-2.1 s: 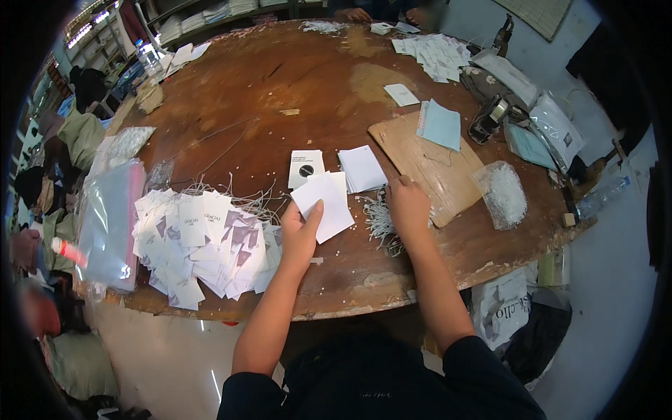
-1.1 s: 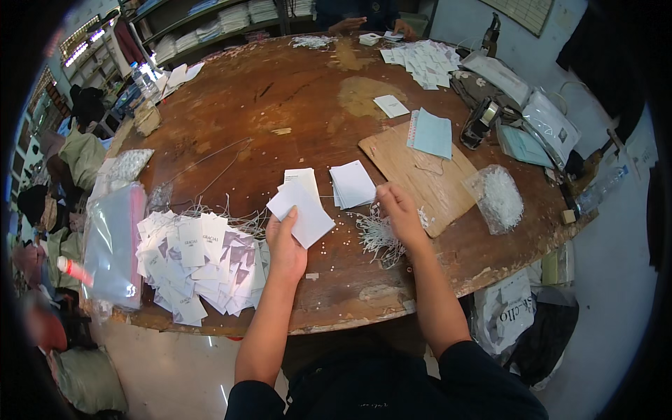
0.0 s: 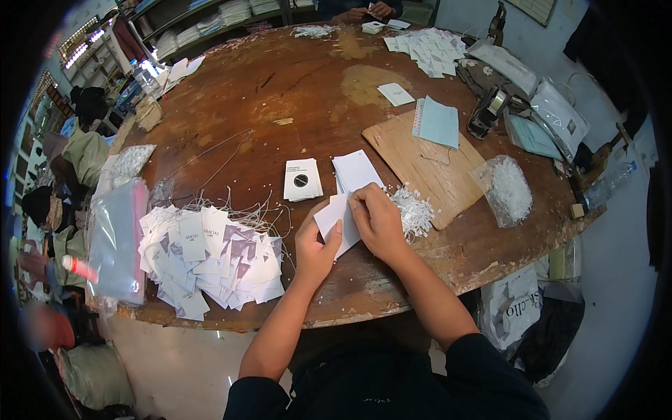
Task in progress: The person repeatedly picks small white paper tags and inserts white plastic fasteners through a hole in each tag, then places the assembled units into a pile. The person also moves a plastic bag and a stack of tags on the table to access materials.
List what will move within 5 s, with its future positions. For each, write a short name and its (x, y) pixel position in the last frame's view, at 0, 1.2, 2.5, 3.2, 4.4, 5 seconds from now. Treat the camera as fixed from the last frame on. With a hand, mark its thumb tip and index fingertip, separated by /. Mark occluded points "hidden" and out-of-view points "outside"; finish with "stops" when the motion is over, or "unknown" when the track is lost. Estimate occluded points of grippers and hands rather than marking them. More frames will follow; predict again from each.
pair of white paper tags: (338, 223) (189, 234) hidden hidden hidden hidden
printed tag with black circle: (301, 178) (301, 178) (311, 179) (310, 180) (329, 198) (341, 191)
white paper tag: (356, 170) (356, 170) (357, 174) (355, 175) (324, 201) (333, 198)
left hand: (338, 224)/(334, 205) (208, 233)/(189, 223) (321, 187)/(294, 177) (304, 184)/(305, 174) (323, 195)/(331, 188) (324, 193)/(339, 195)
right hand: (354, 202)/(356, 201) (356, 190)/(372, 176) (359, 195)/(371, 185) (349, 205)/(354, 188) (343, 203)/(346, 196) (363, 186)/(358, 188)

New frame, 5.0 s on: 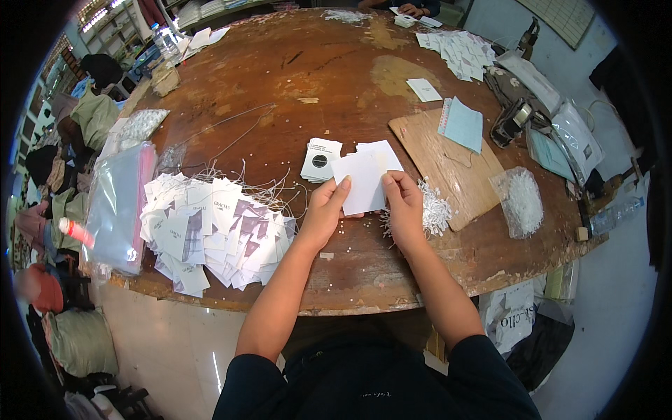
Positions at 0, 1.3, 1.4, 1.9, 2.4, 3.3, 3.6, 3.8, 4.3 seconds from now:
printed tag with black circle: (364, 178) (358, 185) (358, 185) (358, 183) (366, 194) (380, 208) (390, 217) stops
white paper tag: (358, 184) (351, 194) (351, 194) (346, 194) (355, 202) (363, 214) (371, 223) (380, 228) (369, 220)
white string fastener: hidden hidden hidden (409, 179) (428, 183) (389, 181) (380, 186) (396, 181) (376, 183)
left hand: (346, 178)/(359, 182) (348, 179)/(353, 177) (348, 179)/(353, 177) (344, 177)/(348, 176) (354, 186)/(359, 184) (366, 197)/(374, 184) (375, 206)/(382, 202) (381, 212)/(386, 210) (368, 198)/(377, 189)
right hand: (386, 176)/(380, 177) (372, 186)/(372, 184) (372, 185)/(373, 184) (402, 173)/(407, 174) (435, 167)/(433, 168) (391, 176)/(388, 179) (382, 185)/(379, 187) (401, 172)/(395, 176) (380, 186)/(375, 178)

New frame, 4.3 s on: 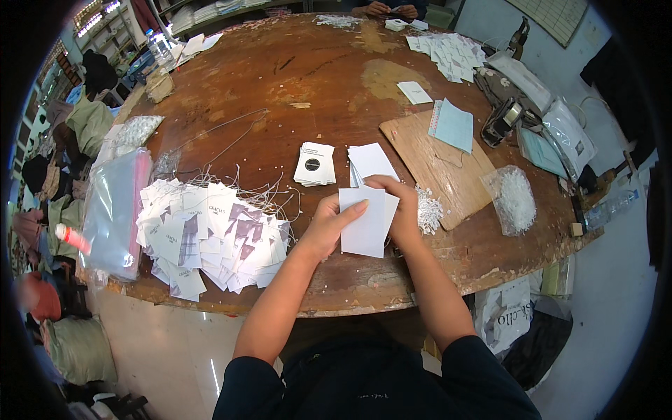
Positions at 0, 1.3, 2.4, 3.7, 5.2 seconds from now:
printed tag with black circle: (382, 214) (347, 190) (357, 196) hidden hidden
white paper tag: (362, 222) (339, 198) (357, 192) hidden hidden
printed tag with black circle: (313, 163) (313, 163) (313, 163) (315, 161) (326, 177)
white paper tag: (372, 164) (372, 164) (372, 164) (369, 166) (333, 177)
white string fastener: (368, 185) (388, 177) (377, 184) hidden hidden
left hand: (360, 200)/(369, 191) (336, 181)/(339, 180) (363, 208)/(366, 197) (329, 170)/(301, 162) (310, 170)/(318, 154)
right hand: (372, 188)/(367, 180) (417, 175)/(418, 186) (377, 185)/(370, 187) (371, 185)/(388, 170) (345, 209)/(348, 181)

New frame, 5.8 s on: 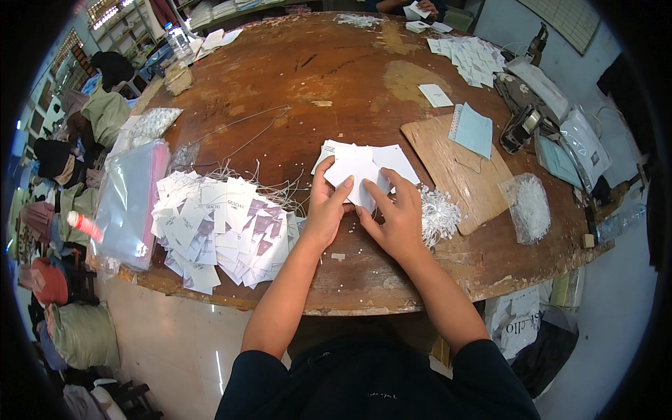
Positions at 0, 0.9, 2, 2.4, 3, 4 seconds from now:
printed tag with black circle: (350, 178) (348, 174) (384, 189) (346, 177) (371, 188) (395, 208)
white paper tag: (355, 177) (352, 180) (381, 209) (350, 183) (371, 198) (380, 220)
white string fastener: hidden (411, 196) (400, 191) (396, 189) (406, 181) hidden
left hand: (350, 178)/(336, 157) (341, 177)/(328, 157) (370, 199)/(374, 177) (342, 179)/(343, 161) (361, 188)/(357, 166) (372, 210)/(378, 188)
right hand: (364, 210)/(369, 182) (411, 196)/(419, 195) (389, 196)/(389, 186) (403, 193)/(410, 199) (423, 179)/(418, 188) (397, 196)/(390, 180)

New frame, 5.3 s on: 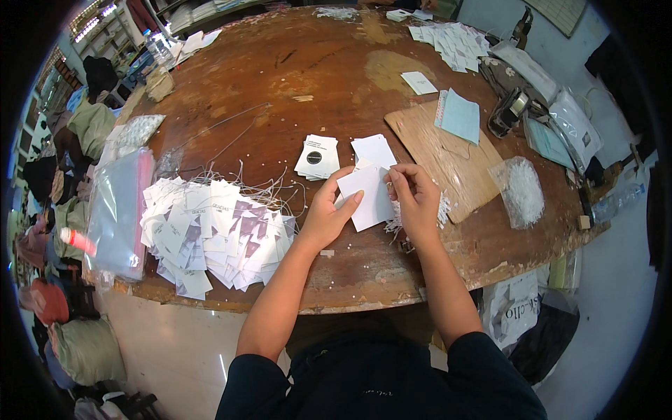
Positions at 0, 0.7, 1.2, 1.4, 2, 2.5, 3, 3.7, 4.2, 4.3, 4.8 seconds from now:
white paper tag: (366, 198) (368, 199) (365, 196) (364, 193) (371, 176) (228, 189) hidden hidden hidden hidden hidden
printed tag with black circle: (316, 155) (316, 155) (316, 155) (316, 155) (316, 155) (316, 155) (316, 155) (320, 154) (320, 154) (319, 152) (525, 245)
white paper tag: (373, 151) (373, 151) (373, 151) (373, 151) (373, 151) (373, 151) (373, 151) (376, 159) (375, 160) (375, 159) (586, 287)
left hand: (362, 194)/(355, 170) (363, 195)/(356, 172) (365, 198)/(365, 179) (362, 202)/(370, 182) (368, 199)/(386, 187) (241, 212)/(245, 190) (331, 167)/(308, 156) (328, 162)/(308, 155) (325, 165)/(307, 151) (325, 163)/(307, 146) (489, 247)/(501, 209)
right hand: (391, 174)/(391, 171) (386, 179)/(391, 177) (385, 180)/(389, 178) (388, 180)/(391, 178) (401, 171)/(393, 175) (392, 166)/(393, 166) (373, 179)/(388, 163) (375, 180)/(386, 168) (373, 182)/(385, 166) (373, 181)/(385, 164) (501, 275)/(527, 268)

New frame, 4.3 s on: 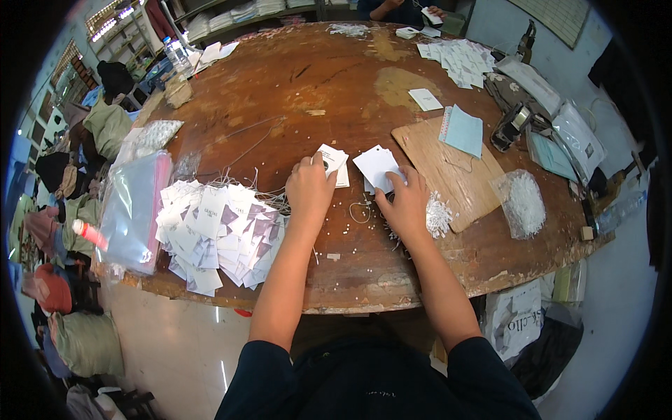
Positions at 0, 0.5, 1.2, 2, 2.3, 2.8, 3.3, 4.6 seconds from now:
printed tag with black circle: (329, 163) (524, 251) (479, 243) (303, 248) (312, 244) (340, 241) (337, 220) (380, 217)
white paper tag: (378, 168) (570, 280) (536, 275) (328, 249) (335, 247) (363, 250) (355, 225) (390, 231)
white string fastener: hidden hidden hidden hidden (408, 187) (428, 200) (382, 219) (415, 207)
left hand: (334, 174)/(318, 157) (487, 254)/(498, 217) (457, 237)/(457, 223) (317, 251)/(311, 234) (327, 247)/(329, 237) (351, 246)/(355, 234) (339, 224)/(346, 214) (388, 233)/(392, 212)
right hand: (378, 191)/(391, 176) (499, 281)/(524, 275) (464, 292)/(494, 278) (414, 185)/(414, 182) (415, 185)/(415, 181) (425, 188)/(424, 183) (394, 223)/(397, 223) (420, 211)/(416, 212)

